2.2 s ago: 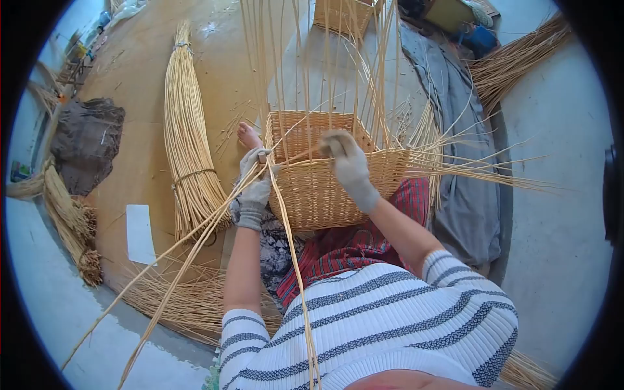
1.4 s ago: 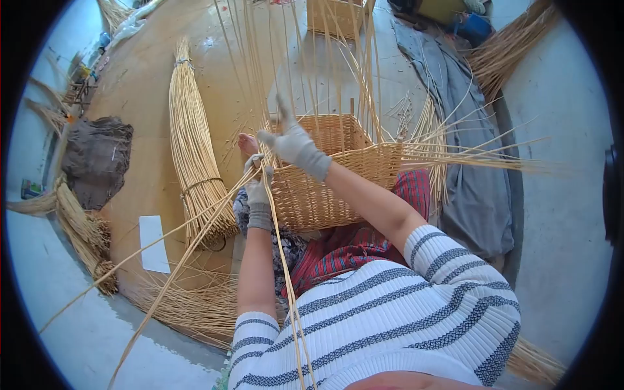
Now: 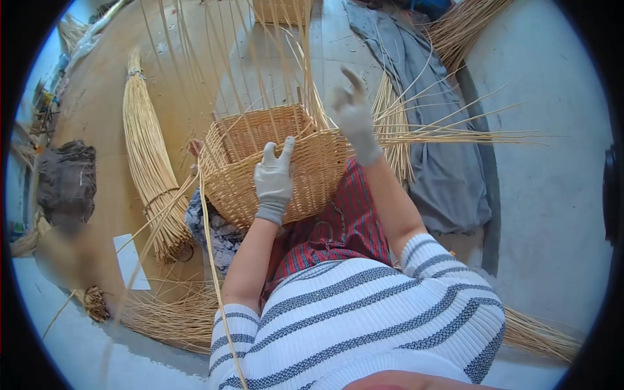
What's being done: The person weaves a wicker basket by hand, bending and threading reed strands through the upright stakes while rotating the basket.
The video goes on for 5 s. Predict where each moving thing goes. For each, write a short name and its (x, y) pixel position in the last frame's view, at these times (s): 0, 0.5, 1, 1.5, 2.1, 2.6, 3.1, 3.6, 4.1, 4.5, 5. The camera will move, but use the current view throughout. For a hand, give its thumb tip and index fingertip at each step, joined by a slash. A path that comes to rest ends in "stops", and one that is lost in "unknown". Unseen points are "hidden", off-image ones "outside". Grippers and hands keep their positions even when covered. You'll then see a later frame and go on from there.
unfinished wicker basket with long reed stakes: (273, 168) (275, 169) (274, 164) (272, 175) (271, 173) (270, 167) (270, 167) (272, 167) (273, 164) (273, 170) (267, 180)
left hand: (289, 166)/(288, 137) (288, 167)/(287, 136) (322, 154)/(328, 124) (217, 194)/(203, 195) (203, 195)/(195, 185) (205, 196)/(200, 186) (211, 195)/(204, 183) (213, 193)/(201, 183) (214, 199)/(192, 186) (215, 204)/(197, 187) (241, 196)/(226, 167)
right hand: (329, 97)/(337, 75) (306, 113)/(314, 92) (350, 116)/(354, 103) (349, 122)/(347, 111) (251, 202)/(243, 199) (259, 205)/(250, 201) (261, 207)/(251, 203) (261, 209)/(250, 204) (219, 260)/(199, 269) (244, 151)/(245, 141) (220, 117)/(212, 89)

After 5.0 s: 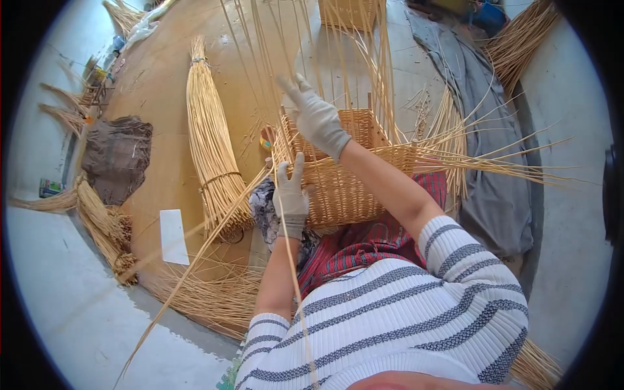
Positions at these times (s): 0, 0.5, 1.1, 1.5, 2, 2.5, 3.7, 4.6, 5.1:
unfinished wicker basket with long reed stakes: (339, 174) (340, 167) (344, 164) (345, 166) (338, 167) (335, 170) (341, 168) (349, 160) (349, 161)
left hand: (309, 187)/(300, 156) (344, 178)/(342, 147) (375, 166)/(381, 139) (301, 174)/(296, 171) (282, 174)/(258, 162) (285, 159)/(276, 154) (358, 171)/(361, 144) (404, 152)/(401, 136) (422, 114)/(418, 91)
right hand: (302, 108)/(297, 81) (357, 110)/(357, 94) (424, 123)/(423, 106) (379, 174)/(374, 168) (300, 208)/(293, 201) (274, 106)/(269, 81) (379, 119)/(380, 97) (399, 162)/(402, 137) (404, 130)/(412, 131)

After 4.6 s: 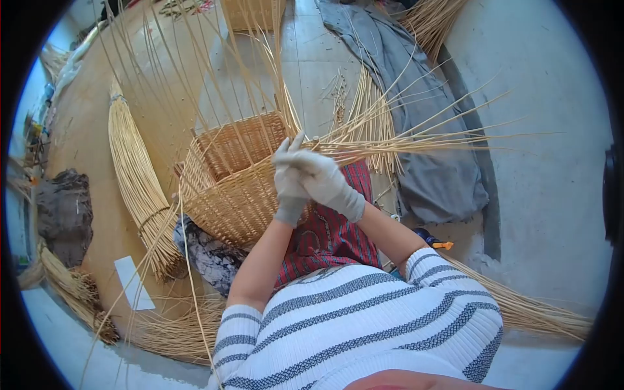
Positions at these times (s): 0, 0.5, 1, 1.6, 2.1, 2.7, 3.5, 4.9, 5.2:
unfinished wicker basket with long reed stakes: (244, 180) (251, 177) (247, 168) (249, 174) (243, 174) (249, 177) (254, 182) (243, 183) (242, 178)
left hand: (306, 153)/(298, 136) (311, 109)/(300, 86) (265, 154)/(253, 125) (229, 185)/(213, 160) (226, 195)/(210, 177) (202, 214)/(182, 200) (196, 211)/(176, 195) (249, 186)/(236, 159) (274, 169)/(264, 140)
right hand: (295, 168)/(289, 142) (304, 128)/(313, 127) (266, 139)/(268, 116) (271, 149)/(273, 128) (275, 154)/(277, 133) (173, 157)/(186, 140) (163, 158)/(167, 148) (240, 120)/(234, 102) (301, 123)/(299, 111)

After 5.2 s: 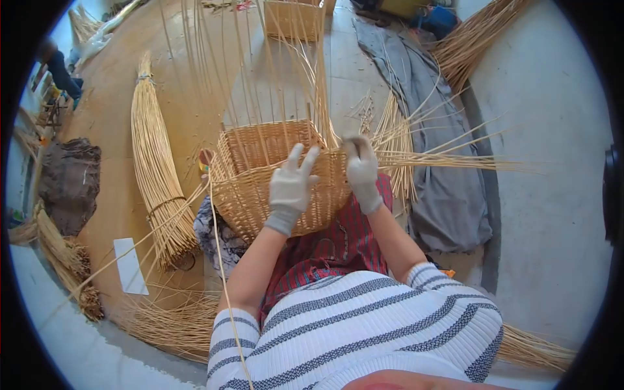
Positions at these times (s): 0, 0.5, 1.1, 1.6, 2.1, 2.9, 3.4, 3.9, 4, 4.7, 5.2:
left hand: (310, 178)/(309, 148) (315, 177)/(317, 153) (202, 196)/(202, 199) (218, 187)/(207, 179) (217, 174)/(211, 174) (256, 165)/(249, 166) (306, 175)/(309, 148) (335, 173)/(334, 141) (335, 172)/(335, 141) (335, 169)/(339, 148) (329, 164)/(331, 145)
right hand: (342, 139)/(342, 127) (407, 154)/(407, 145) (228, 244)/(220, 235) (272, 177)/(266, 170) (244, 129)/(250, 99) (308, 138)/(313, 115) (359, 150)/(368, 136) (360, 137)/(354, 117) (359, 140)/(352, 119) (369, 144)/(371, 133) (360, 147)/(357, 140)

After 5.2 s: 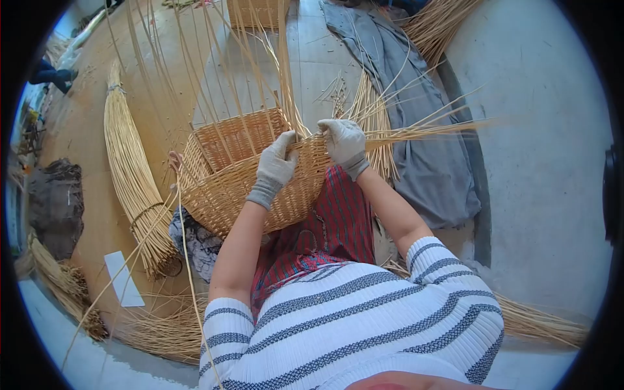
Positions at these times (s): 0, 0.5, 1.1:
unfinished wicker basket with long reed stakes: (253, 174) (244, 184) (240, 184)
left hand: (297, 152)/(296, 132) (253, 186)/(245, 172) (194, 212)/(179, 208)
right hand: (327, 131)/(323, 123) (306, 149)/(304, 127) (211, 242)/(205, 235)

